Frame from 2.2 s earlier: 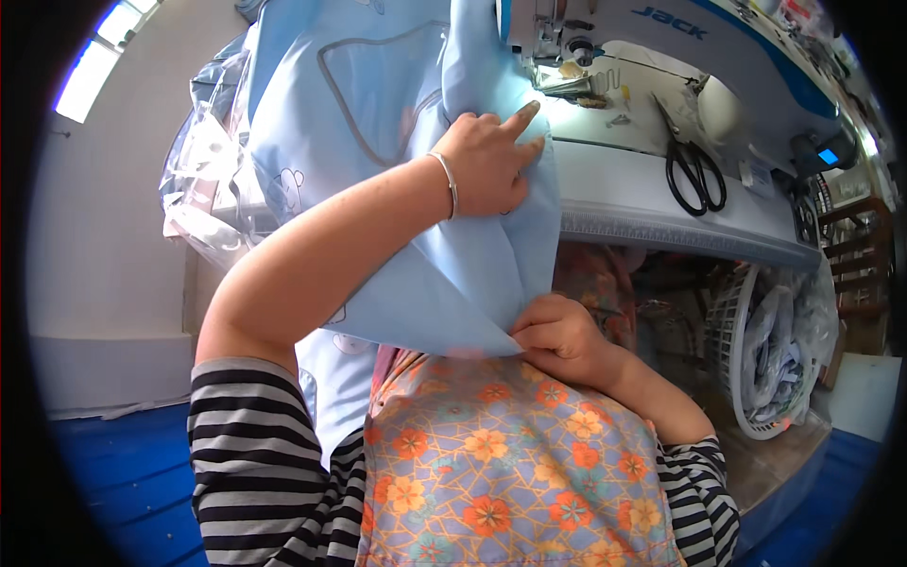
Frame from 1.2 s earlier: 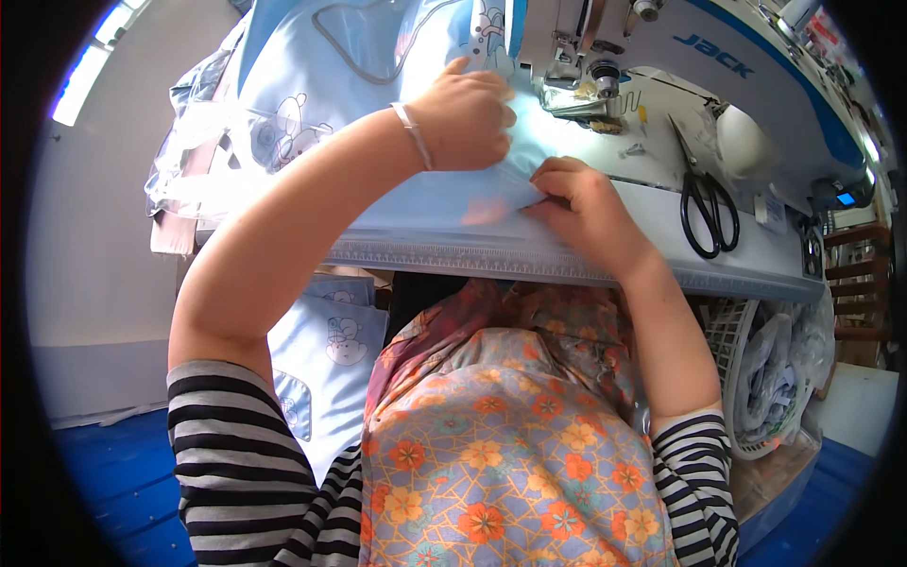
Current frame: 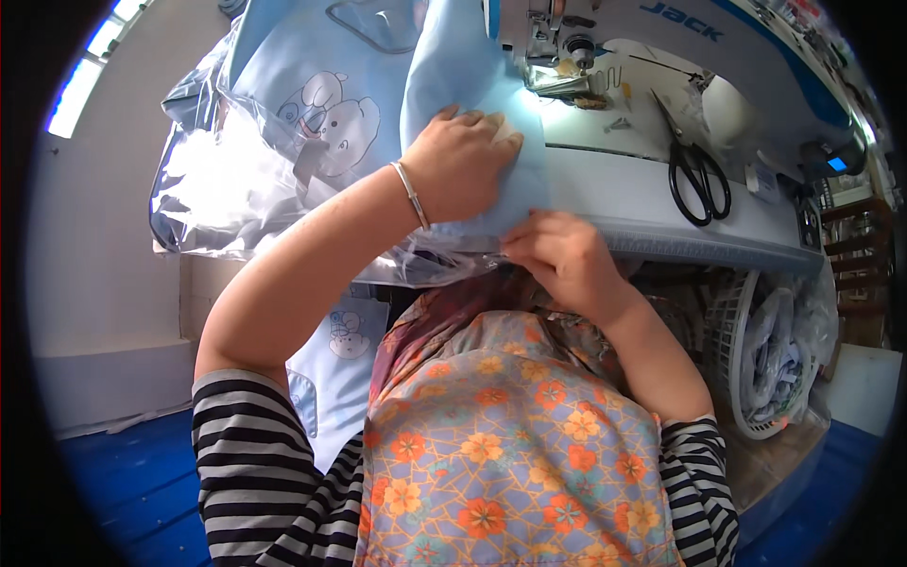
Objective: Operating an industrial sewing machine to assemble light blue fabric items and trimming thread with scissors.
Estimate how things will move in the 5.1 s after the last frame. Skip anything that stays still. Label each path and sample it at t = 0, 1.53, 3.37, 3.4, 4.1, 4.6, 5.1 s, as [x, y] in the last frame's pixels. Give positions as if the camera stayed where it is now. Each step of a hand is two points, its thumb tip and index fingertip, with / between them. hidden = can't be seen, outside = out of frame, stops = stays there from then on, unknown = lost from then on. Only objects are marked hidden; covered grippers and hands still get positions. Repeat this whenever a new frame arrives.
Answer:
light blue fabric cover with clear plastic panel and grey trim: [354, 120] [324, 86] [327, 121] [324, 123] [347, 109] [350, 107] [365, 92]
left hand: [490, 164]/[512, 136] [251, 63]/[261, 49] [467, 318]/[501, 295] [484, 275]/[519, 247] [522, 123]/[537, 108] [525, 124]/[532, 105] [535, 138]/[537, 105]
right hand: [516, 258]/[515, 251] [496, 152]/[482, 134] [467, 355]/[469, 347] [461, 358]/[463, 350] [440, 329]/[443, 322] [470, 317]/[474, 310] [508, 301]/[507, 293]

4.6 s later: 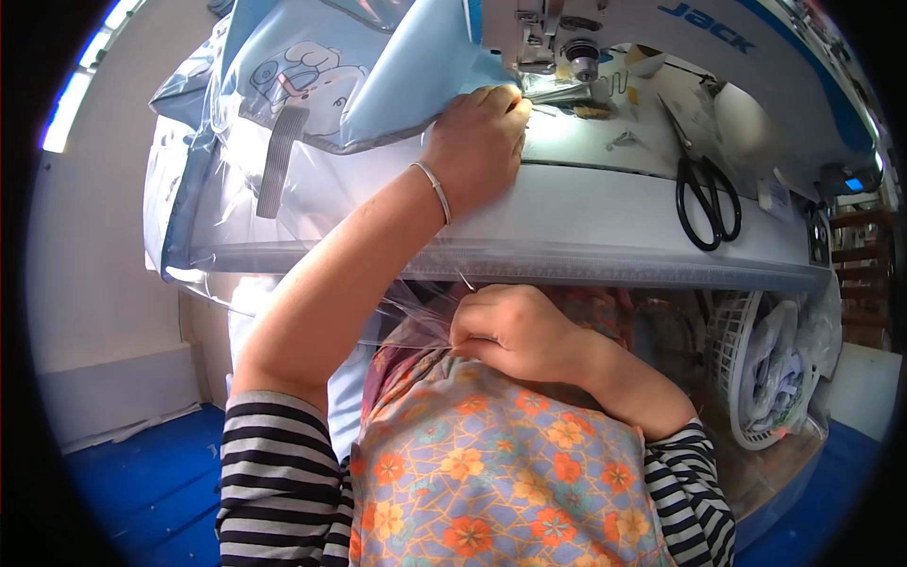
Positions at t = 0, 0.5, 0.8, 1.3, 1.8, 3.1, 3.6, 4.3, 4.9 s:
light blue fabric cover with clear plastic panel and grey trim: [326, 128] [340, 110] [336, 104] [335, 113] [332, 97] [286, 141] [252, 153] [180, 296] [244, 269]
small brown cardboard tape core: [645, 52] [645, 52] [671, 67] [675, 70] [810, 232] [808, 240] stops
left hand: [520, 134]/[528, 113] [532, 150]/[534, 112] [525, 147]/[525, 109] [533, 150]/[527, 107] [520, 141]/[518, 103] [477, 175]/[493, 154] [310, 296]/[318, 261] [69, 310]/[64, 253] [98, 360]/[94, 325]
right hand: [461, 346]/[464, 340] [499, 333]/[498, 325] [662, 78]/[661, 68] [689, 85]/[690, 71] [811, 226]/[813, 228] [510, 235]/[503, 232] [330, 218]/[341, 198] [451, 490]/[429, 487] [486, 411]/[480, 408]

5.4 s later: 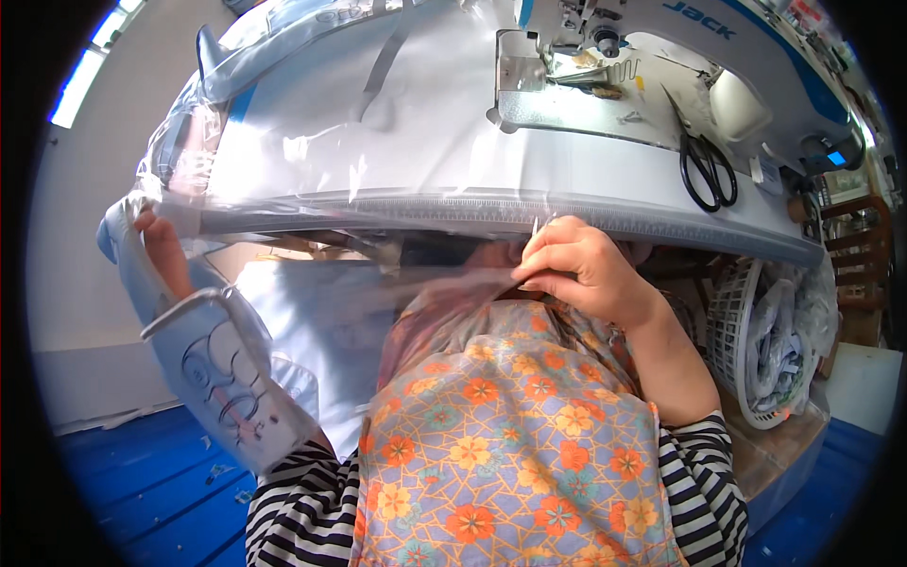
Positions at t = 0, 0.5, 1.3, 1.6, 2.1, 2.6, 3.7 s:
light blue fabric cover with clear plastic panel and grey trim: [298, 170] [300, 144] [265, 191] [289, 227] [301, 207] [313, 138] [341, 105]
left hand: [119, 258]/[120, 221] [151, 161]/[158, 118] [303, 249]/[347, 217] [278, 207]/[328, 152] [333, 294]/[347, 269] [363, 281]/[401, 272] [547, 139]/[548, 132]
right hand: [532, 285]/[524, 276] [532, 190]/[520, 187] [361, 242]/[359, 211] [518, 350]/[511, 337] [537, 275]/[528, 266] [552, 168]/[542, 160] [575, 102]/[567, 86]

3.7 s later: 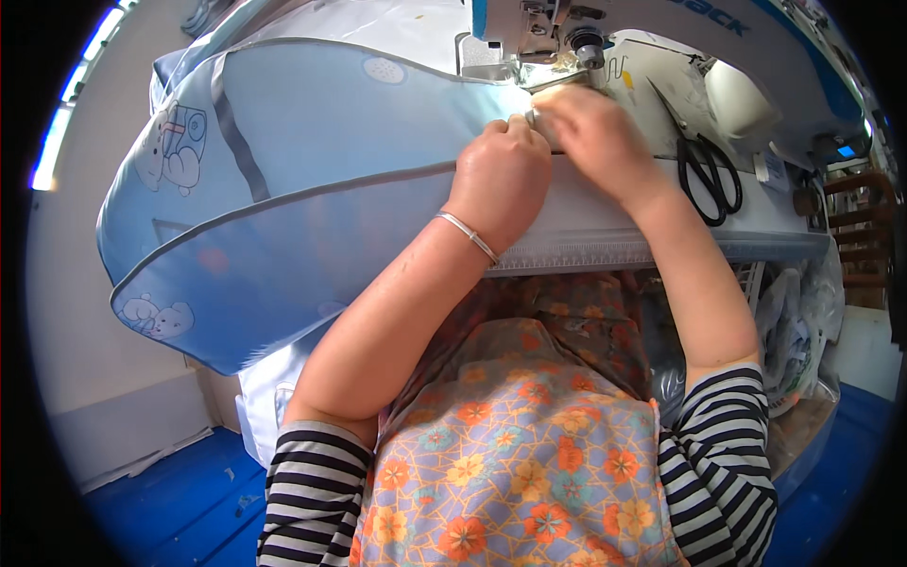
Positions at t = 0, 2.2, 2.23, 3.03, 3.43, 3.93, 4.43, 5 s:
light blue fabric cover with clear plastic panel and grey trim: [291, 156] [263, 186] [263, 191] [262, 231] [249, 233] [235, 238] [236, 235] [268, 272]
black scissors: [697, 160] [527, 168] [536, 174] [562, 212] [521, 183] [509, 177] [711, 168] [719, 168]
left hand: [524, 159]/[525, 149] [454, 142]/[464, 131] [453, 151]/[466, 137] [443, 210]/[459, 193] [383, 189]/[399, 155] [383, 195]/[397, 150] [343, 197]/[363, 160] [150, 272]/[119, 288]
right hand: [553, 113]/[541, 95] [523, 152]/[509, 156] [525, 179]/[524, 160] [579, 245]/[558, 190] [529, 225]/[508, 157] [517, 214]/[499, 147] [713, 185]/[716, 150] [537, 250]/[524, 247]

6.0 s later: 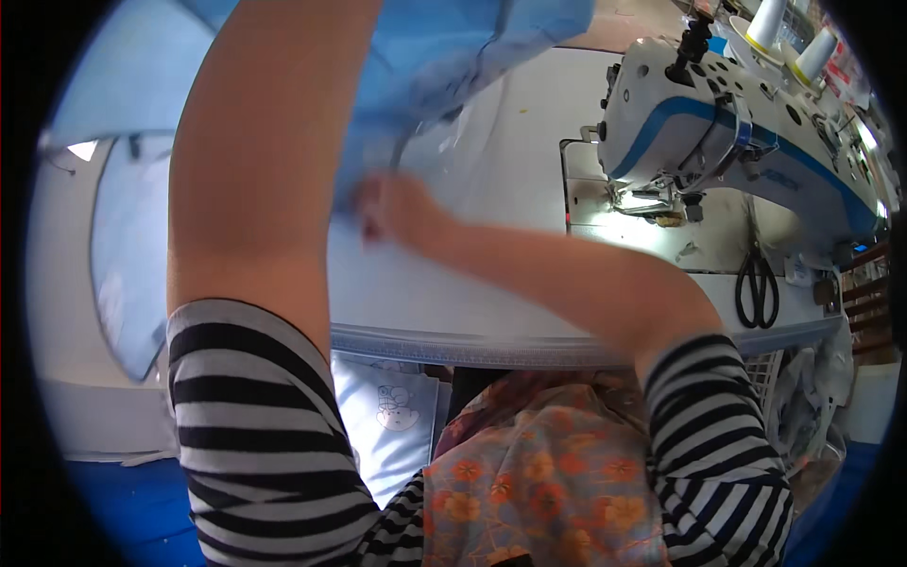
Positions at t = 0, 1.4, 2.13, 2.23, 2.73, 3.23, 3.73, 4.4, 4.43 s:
light blue fabric panel with pocket and bear print: [383, 418] [341, 413] [341, 206] [359, 209] [379, 176] [383, 170] [376, 171] [374, 145] [374, 145]
clear plastic sheet: hidden hidden hidden hidden [752, 474] [736, 487] stops
right hand: [374, 205]/[369, 209] [568, 314]/[502, 294] [505, 228]/[502, 209] [562, 188]/[556, 172] [764, 454]/[772, 452] [702, 500]/[706, 493] [711, 484]/[713, 487] [723, 469]/[726, 473] [728, 464]/[731, 468]

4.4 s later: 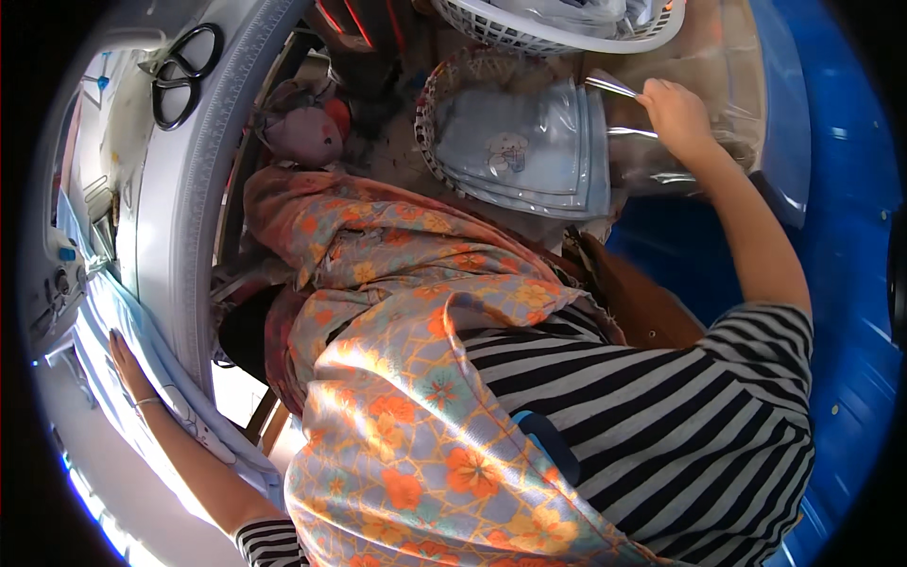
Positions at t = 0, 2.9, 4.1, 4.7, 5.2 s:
light blue fabric panel with pocket and bear print: [149, 369] [149, 369] [149, 369] [171, 309] [162, 341]
clear plastic sheet: [687, 120] [176, 432] [167, 367] [137, 328] [174, 340]
left hand: [122, 336]/[112, 324] [174, 479]/[169, 478] [99, 280]/[94, 280] [77, 208]/[78, 205] [82, 227]/[84, 229]
right hand: [645, 107]/[654, 106] [157, 462]/[139, 459] [153, 330]/[144, 343] [154, 335]/[153, 351] [117, 256]/[109, 264]

